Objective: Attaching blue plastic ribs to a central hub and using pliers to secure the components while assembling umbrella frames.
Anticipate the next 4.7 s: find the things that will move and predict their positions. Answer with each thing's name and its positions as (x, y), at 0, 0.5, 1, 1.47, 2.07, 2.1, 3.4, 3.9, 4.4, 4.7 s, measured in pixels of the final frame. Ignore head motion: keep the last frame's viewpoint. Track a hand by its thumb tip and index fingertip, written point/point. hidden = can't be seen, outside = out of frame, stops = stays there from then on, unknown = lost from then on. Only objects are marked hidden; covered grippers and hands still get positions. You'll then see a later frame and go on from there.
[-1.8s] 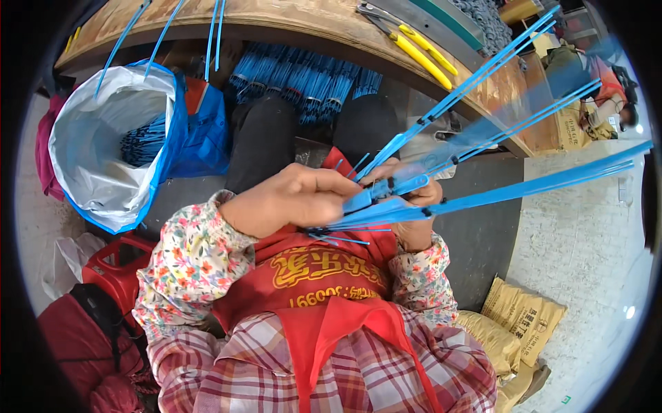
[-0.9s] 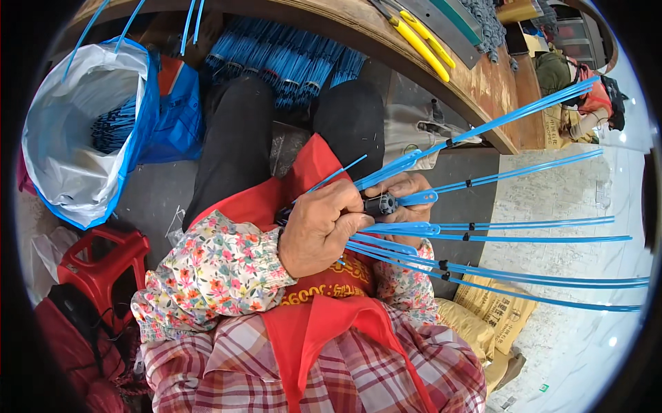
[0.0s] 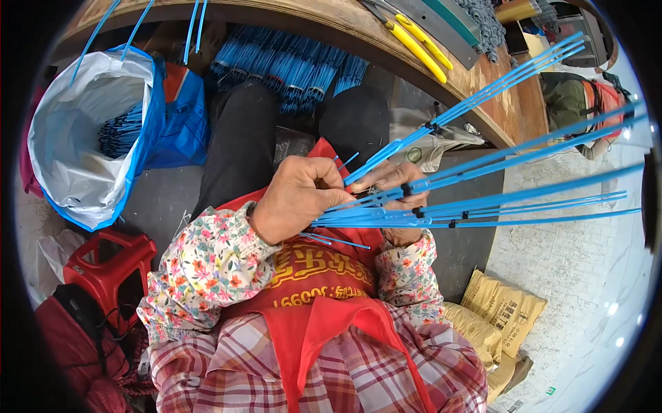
blue-ribbed umbrella frame: (409, 191) (389, 161) (361, 96) (325, 81) (347, 117) (349, 118) (211, 82) (214, 103) (251, 118) (254, 124)
yellow-handled pliers: (408, 35) (408, 35) (408, 35) (408, 35) (408, 35) (408, 35) (397, 26) (436, 107) (322, 224) (321, 229)
left hand: (350, 198)/(335, 200) (334, 156)/(319, 161) (341, 166)/(330, 125) (337, 145)/(316, 102) (326, 158)/(323, 145) (329, 159)/(325, 147) (245, 105)/(269, 97) (240, 131)/(270, 112) (268, 166)/(296, 141) (277, 174)/(303, 146)
right hand: (380, 207)/(380, 185) (368, 185)/(382, 154) (338, 124)/(364, 108) (331, 143)/(349, 87) (369, 160)/(363, 148) (367, 158)/(360, 147) (422, 40)/(434, 37) (424, 130)/(423, 136) (366, 232)/(307, 252) (366, 235)/(306, 257)

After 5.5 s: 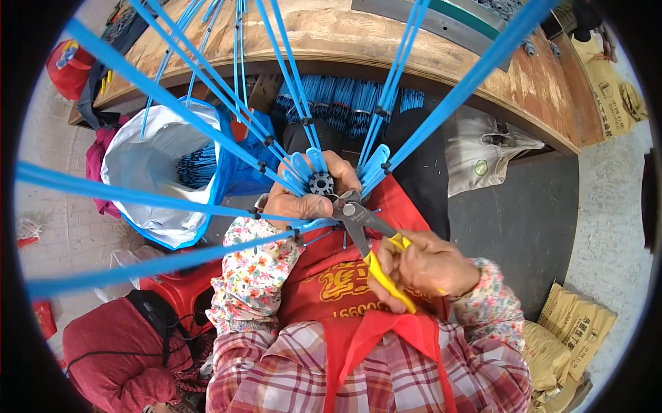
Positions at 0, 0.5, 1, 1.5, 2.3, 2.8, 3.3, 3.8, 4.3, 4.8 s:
blue-ribbed umbrella frame: (308, 172) (319, 160) (313, 160) (320, 161) (319, 161) (314, 168) (319, 170) (310, 169) stops
yellow-handled pliers: (381, 246) (398, 222) (397, 237) (413, 224) (402, 230) (391, 239) (395, 226) (368, 241) (374, 244) (386, 241)
left hand: (328, 215)/(351, 179) (349, 201)/(357, 165) (325, 208)/(350, 177) (341, 201)/(357, 167) (340, 210)/(359, 172) (334, 216)/(357, 184) (345, 216)/(367, 180) (323, 212)/(347, 186) (327, 216)/(347, 188) (323, 219)/(345, 197)
right hand: (420, 247)/(391, 269) (407, 265)/(419, 222) (431, 268)/(409, 259) (420, 258)/(417, 234) (416, 273)/(413, 252) (400, 290)/(401, 257) (395, 253)/(426, 224) (370, 284)/(378, 261) (390, 263)/(380, 274) (397, 261)/(394, 267)

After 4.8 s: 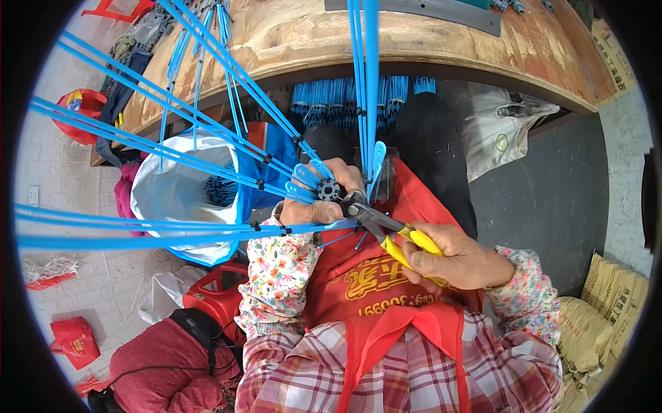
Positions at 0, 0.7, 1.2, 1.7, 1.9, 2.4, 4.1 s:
blue-ribbed umbrella frame: (313, 181) (298, 150) (264, 129) (351, 67) (407, 21) (297, 89) (273, 98)
yellow-handled pliers: (395, 235) (404, 203) (404, 30) (420, 34) stops
left hand: (331, 221)/(354, 197) (343, 176)/(346, 159) (283, 142)/(299, 133) (219, 120)/(292, 45) (370, 114)/(365, 61) (404, 156)/(370, 95) (385, 151)/(349, 108)
right hand: (411, 255)/(411, 260) (411, 234)/(424, 215) (416, 60)/(424, 33) (419, 210)/(431, 152) (457, 185)/(474, 129) (545, 22)/(545, 15) outside

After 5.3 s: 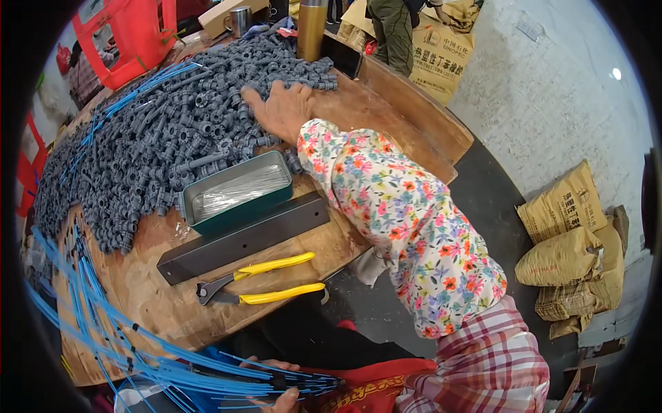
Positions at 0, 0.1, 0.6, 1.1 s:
blue-ribbed umbrella frame: (181, 372) (181, 372) (185, 360) (234, 328)
left hand: (295, 390)/(255, 356) (293, 391)/(250, 356) (306, 384)/(265, 352) (340, 378)/(294, 343)
right hand: (246, 95)/(278, 88) (255, 80)/(288, 75) (285, 77)/(309, 69) (320, 412)/(297, 362)

